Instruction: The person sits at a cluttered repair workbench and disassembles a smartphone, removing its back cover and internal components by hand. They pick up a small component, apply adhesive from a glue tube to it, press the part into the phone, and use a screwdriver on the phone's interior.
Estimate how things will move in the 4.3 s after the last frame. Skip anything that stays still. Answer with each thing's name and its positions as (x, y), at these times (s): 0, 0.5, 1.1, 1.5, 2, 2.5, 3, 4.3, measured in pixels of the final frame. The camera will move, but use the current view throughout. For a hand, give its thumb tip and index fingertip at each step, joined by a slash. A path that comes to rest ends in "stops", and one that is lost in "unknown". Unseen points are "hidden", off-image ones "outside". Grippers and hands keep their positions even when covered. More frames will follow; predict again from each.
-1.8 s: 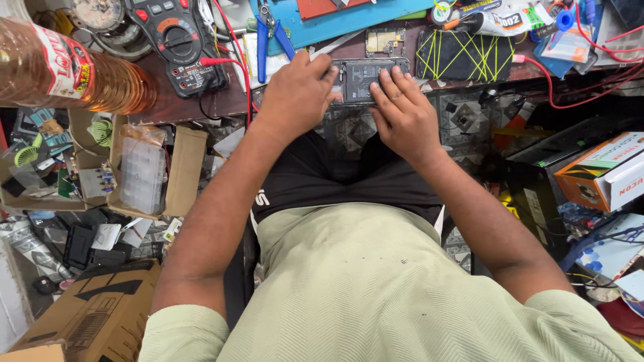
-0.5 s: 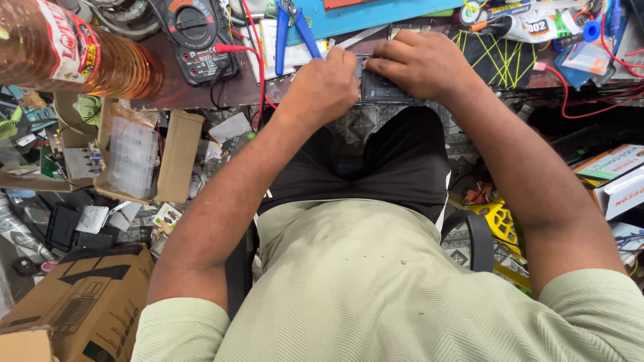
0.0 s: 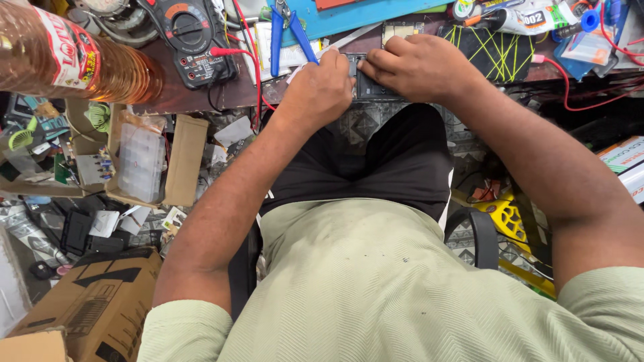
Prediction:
opened smartphone body: (374, 84) (370, 84) (376, 68) (373, 74) (372, 75) (370, 77) (370, 77) (374, 73)
small blue camera cover piece: hidden hidden hidden hidden outside outside (364, 58) (346, 93)
left hand: (354, 82)/(338, 72) (353, 79)/(337, 66) (352, 81)/(339, 73) (353, 82)/(336, 61) (349, 99)/(344, 77) (321, 198)/(313, 192) (313, 140)/(313, 128) (332, 105)/(325, 84)
right hand: (380, 76)/(357, 59) (371, 74)/(357, 59) (372, 100)/(355, 82) (379, 102)/(366, 83) (378, 79)/(371, 68) outside (381, 55)/(374, 53) (358, 101)/(354, 80)

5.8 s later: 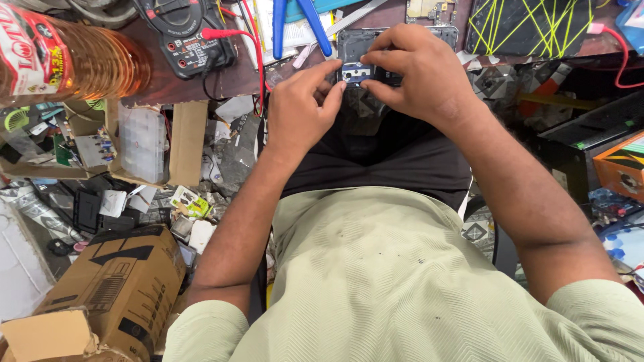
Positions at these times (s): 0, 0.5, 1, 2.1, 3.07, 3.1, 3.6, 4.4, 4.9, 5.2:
left hand: (342, 86)/(338, 60) (342, 91)/(343, 58) (348, 85)/(345, 62) (357, 92)/(341, 57) (355, 94)/(359, 68) (355, 95)/(359, 69) (356, 93)/(360, 71) (338, 186)/(332, 157) (316, 178)/(299, 140) (310, 173)/(301, 140)
right hand: (370, 85)/(370, 63) (371, 85)/(374, 65) (367, 89)/(369, 69) (387, 90)/(391, 81) (381, 94)/(377, 68) (382, 94)/(376, 68) (396, 80)/(382, 62) (392, 79)/(388, 59) (378, 92)/(376, 67) (373, 93)/(370, 72)

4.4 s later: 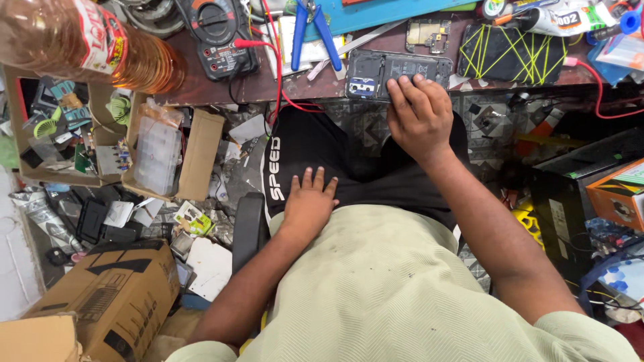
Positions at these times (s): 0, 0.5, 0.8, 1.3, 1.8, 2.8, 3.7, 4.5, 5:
phone motherboard with metal shields: (428, 36) (428, 36) (428, 36) (428, 36) (428, 36) (429, 34) (430, 39) (444, 53) (429, 155)
left hand: (339, 202)/(335, 174) (319, 195)/(305, 158) (313, 191)/(306, 159) (311, 180)/(299, 146) (310, 182)/(294, 145) (308, 165)/(301, 140) (315, 169)/(305, 142) (326, 167)/(315, 148) (410, 160)/(424, 145)
right hand: (393, 102)/(390, 83) (380, 112)/(378, 88) (375, 113)/(373, 93) (370, 112)/(361, 94) (365, 113)/(357, 93) (456, 54)/(452, 52) (457, 58)/(460, 56) (479, 61)/(487, 62) (456, 163)/(461, 169)

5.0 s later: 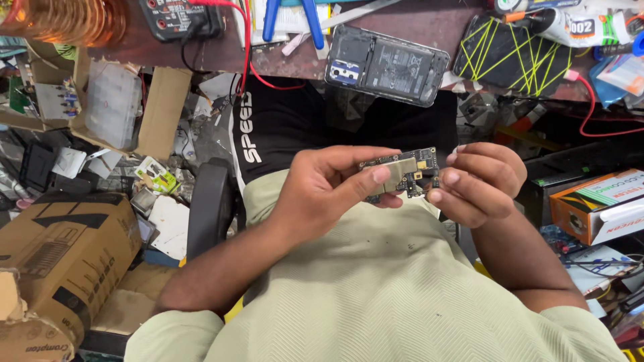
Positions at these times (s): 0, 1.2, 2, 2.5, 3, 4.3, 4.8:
small blue camera cover piece: (345, 72) (345, 72) (345, 72) (343, 69) (348, 68) (392, 138) (393, 135)
phone motherboard with metal shields: (401, 172) (363, 179) (353, 155) (312, 116) (307, 111) (341, 127) (360, 126)
left hand: (381, 172)/(399, 154) (359, 195)/(360, 165) (349, 169)/(348, 142) (297, 126)/(304, 110) (291, 121)/(298, 106) (339, 130)/(340, 119) (349, 143)/(345, 126)
right hand: (429, 176)/(432, 187) (373, 186)/(378, 180) (370, 160)/(374, 147) (344, 85)/(349, 57) (347, 83)/(354, 56) (410, 141)/(392, 124) (407, 140)/(393, 120)

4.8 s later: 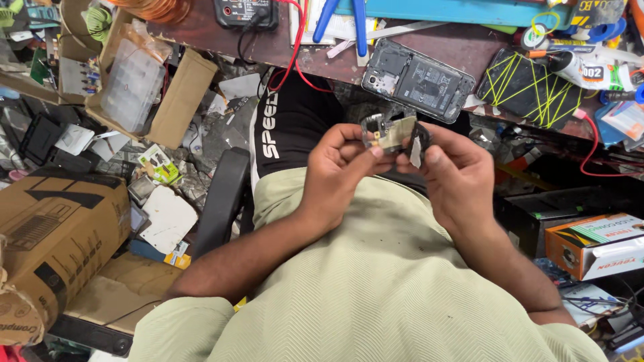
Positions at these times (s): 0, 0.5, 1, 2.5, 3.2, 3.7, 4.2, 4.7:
small blue camera cover piece: (419, 145) (404, 160) (389, 165) (391, 171) (380, 181) (372, 177) (382, 176) (434, 150)
phone motherboard with metal shields: (389, 133) (406, 137) (405, 141) (403, 146) (392, 161) (380, 158) (377, 156) (366, 119)
left hand: (376, 148)/(372, 132) (367, 160)/(387, 143) (357, 158)/(385, 149) (357, 169)/(381, 154) (361, 182)/(376, 168) (356, 174)/(369, 165) (343, 165)/(363, 163) (346, 126)/(354, 123)
right hand: (432, 151)/(418, 133) (398, 170)/(416, 147) (385, 174)/(402, 157) (381, 184)/(419, 147) (373, 190)/(395, 164) (370, 189)/(384, 162) (376, 187)/(395, 162) (440, 169)/(454, 136)

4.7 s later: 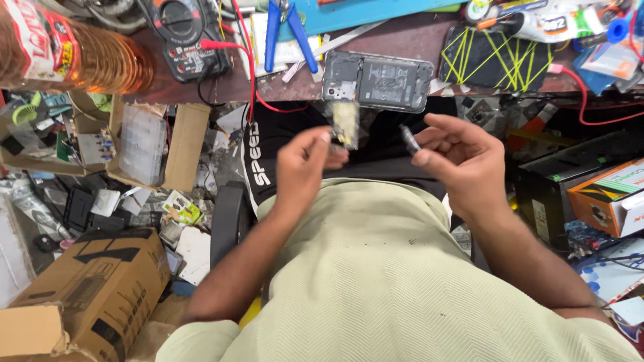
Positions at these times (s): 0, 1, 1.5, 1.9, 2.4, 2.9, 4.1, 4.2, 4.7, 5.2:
small blue camera cover piece: (410, 140) (384, 110) (346, 87) stops
left hand: (325, 136)/(334, 130) (296, 106)/(301, 100) (325, 114)/(322, 103) (332, 88)/(324, 82) (337, 90)/(326, 84) (337, 93)/(326, 90) (339, 104)/(327, 84) (339, 105)/(328, 83) (337, 84)/(329, 86) (331, 94)/(326, 88)
right hand: (422, 155)/(428, 120) (387, 121)/(399, 94) (349, 101)/(353, 71) (347, 102)/(348, 66) (362, 99)/(357, 64) (355, 100)/(341, 50) (357, 98)/(356, 77) (357, 99)/(355, 77) (356, 103)/(353, 83) (354, 99)/(343, 70)

